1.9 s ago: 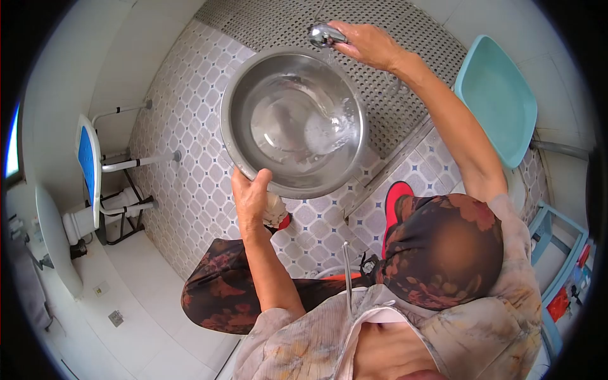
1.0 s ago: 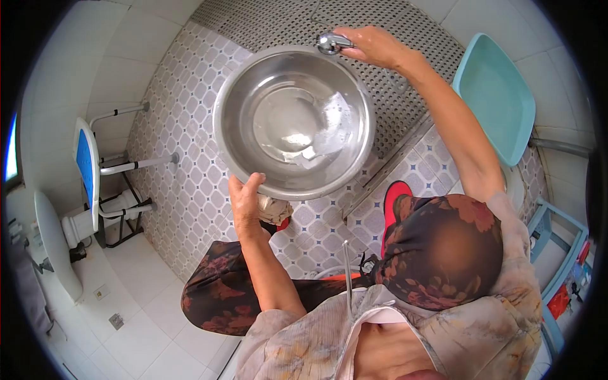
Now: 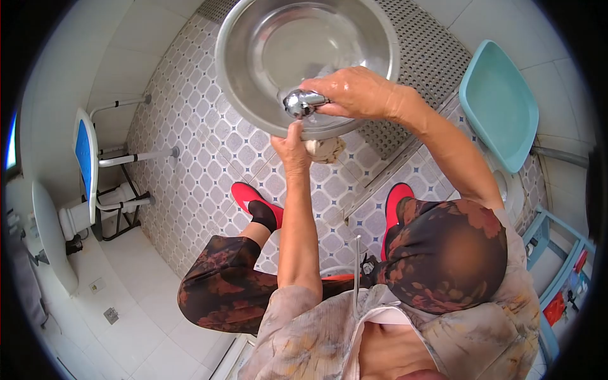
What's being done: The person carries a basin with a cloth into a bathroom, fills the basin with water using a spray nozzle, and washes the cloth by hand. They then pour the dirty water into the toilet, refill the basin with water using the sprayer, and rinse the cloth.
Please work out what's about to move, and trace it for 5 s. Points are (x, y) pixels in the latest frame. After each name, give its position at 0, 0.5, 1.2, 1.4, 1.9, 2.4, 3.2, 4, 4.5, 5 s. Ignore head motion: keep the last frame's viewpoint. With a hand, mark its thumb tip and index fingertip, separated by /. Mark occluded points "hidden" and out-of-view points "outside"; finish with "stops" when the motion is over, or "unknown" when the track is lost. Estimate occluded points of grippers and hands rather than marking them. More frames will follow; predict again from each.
stainless steel basin: (307, 55) (300, 66) (310, 57) (313, 68) (345, 92) (314, 84) (345, 107) (343, 121) stops
chrome spray nozzle: (303, 103) (348, 59) (359, 48) (343, 61) (307, 46) (361, 49) (364, 52) (361, 67) (340, 103) (350, 112)
beige checked cloth: (325, 150) (324, 152) (322, 155) (321, 156) (329, 169) (267, 168) (341, 179) (317, 200) (338, 133) (362, 143)
left hand: (297, 122)/(293, 117) (293, 128)/(287, 125) (297, 122)/(269, 102) (304, 124)/(292, 116) (315, 134)/(312, 125) (304, 130)/(275, 99) (325, 144)/(322, 138) (310, 155)/(305, 161) (329, 108)/(327, 104) (347, 121)/(349, 121)
right hand: (324, 110)/(309, 91) (360, 73)/(351, 48) (367, 63)/(362, 39) (358, 72)/(349, 46) (324, 59)/(308, 35) (372, 62)/(365, 38) (376, 65)/(370, 40) (372, 79)/(369, 62) (353, 112)/(356, 99) (361, 124)/(364, 112)

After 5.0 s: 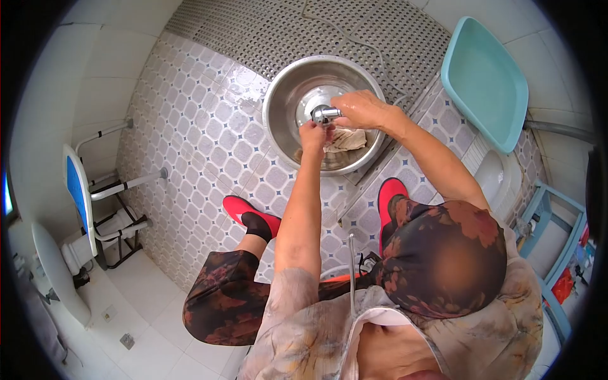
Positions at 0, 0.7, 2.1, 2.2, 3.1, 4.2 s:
chrome spray nozzle: (325, 114) (338, 118) hidden hidden (309, 159) (309, 159)
beige checked cloth: (345, 141) (331, 145) (313, 139) (316, 139) (302, 139) (307, 141)
left hand: (326, 120)/(329, 120) (339, 156)/(324, 137) (303, 139)/(299, 130) (305, 142)/(301, 131) (287, 167)/(288, 157) (288, 163)/(292, 154)
right hand: (339, 124)/(341, 110) (352, 127)/(352, 120) (313, 143)/(310, 123) (310, 140)/(307, 123) (331, 122)/(320, 109) (324, 145)/(311, 133)

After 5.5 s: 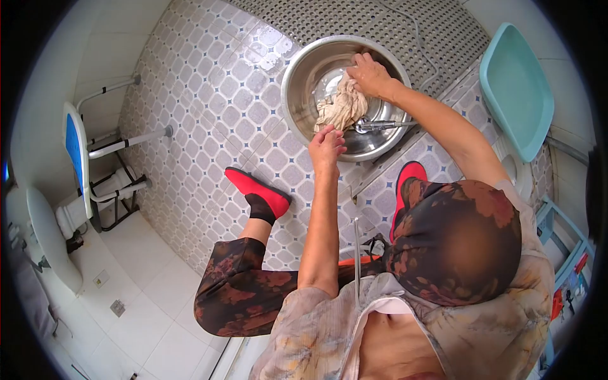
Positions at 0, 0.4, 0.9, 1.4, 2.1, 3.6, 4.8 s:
beige checked cloth: (342, 106) (342, 105) (335, 125) (332, 103) (328, 101) (328, 102) (333, 121)
left hand: (335, 131)/(333, 126) (330, 129)/(329, 127) (306, 127)/(323, 117) (316, 106)/(317, 98) (325, 122)/(313, 124) (312, 109)/(317, 116) (319, 110)/(317, 111)
right hand: (359, 85)/(349, 72) (361, 87)/(358, 74) (313, 179)/(313, 168) (342, 69)/(345, 67) (362, 96)/(350, 73) (345, 103)/(339, 97) (341, 106)/(334, 103)

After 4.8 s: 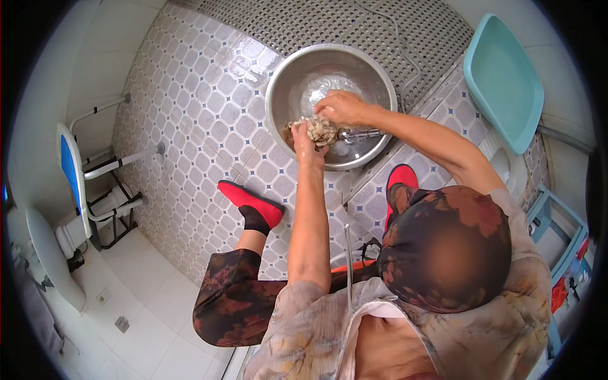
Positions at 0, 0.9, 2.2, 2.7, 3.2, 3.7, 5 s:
beige checked cloth: (318, 130) (322, 128) (316, 112) (308, 122) (298, 119) (320, 118) (315, 120)
left hand: (303, 120)/(302, 121) (295, 121)/(299, 120) (312, 132)/(295, 123) (296, 118)/(309, 125) (292, 118)/(305, 112) (303, 122)/(300, 122) (283, 125)/(281, 125)
right hand: (325, 115)/(318, 112) (337, 103)/(334, 101) (342, 114)/(330, 90) (317, 132)/(304, 122) (293, 140)/(302, 137) (339, 89)/(346, 88) (344, 90)/(355, 94)

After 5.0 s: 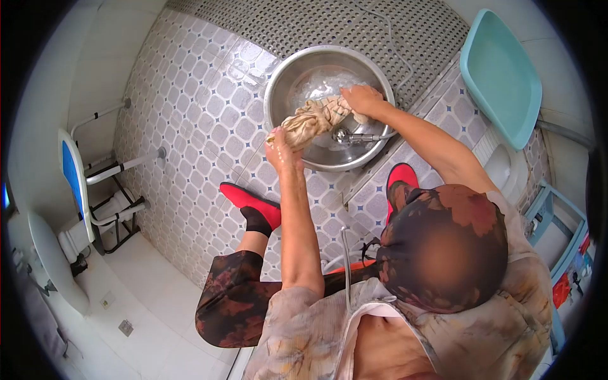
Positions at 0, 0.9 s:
beige checked cloth: (313, 121) (280, 131)
left hand: (282, 126)/(280, 127) (265, 132)/(243, 111)
right hand: (342, 90)/(353, 94) (327, 129)/(316, 121)

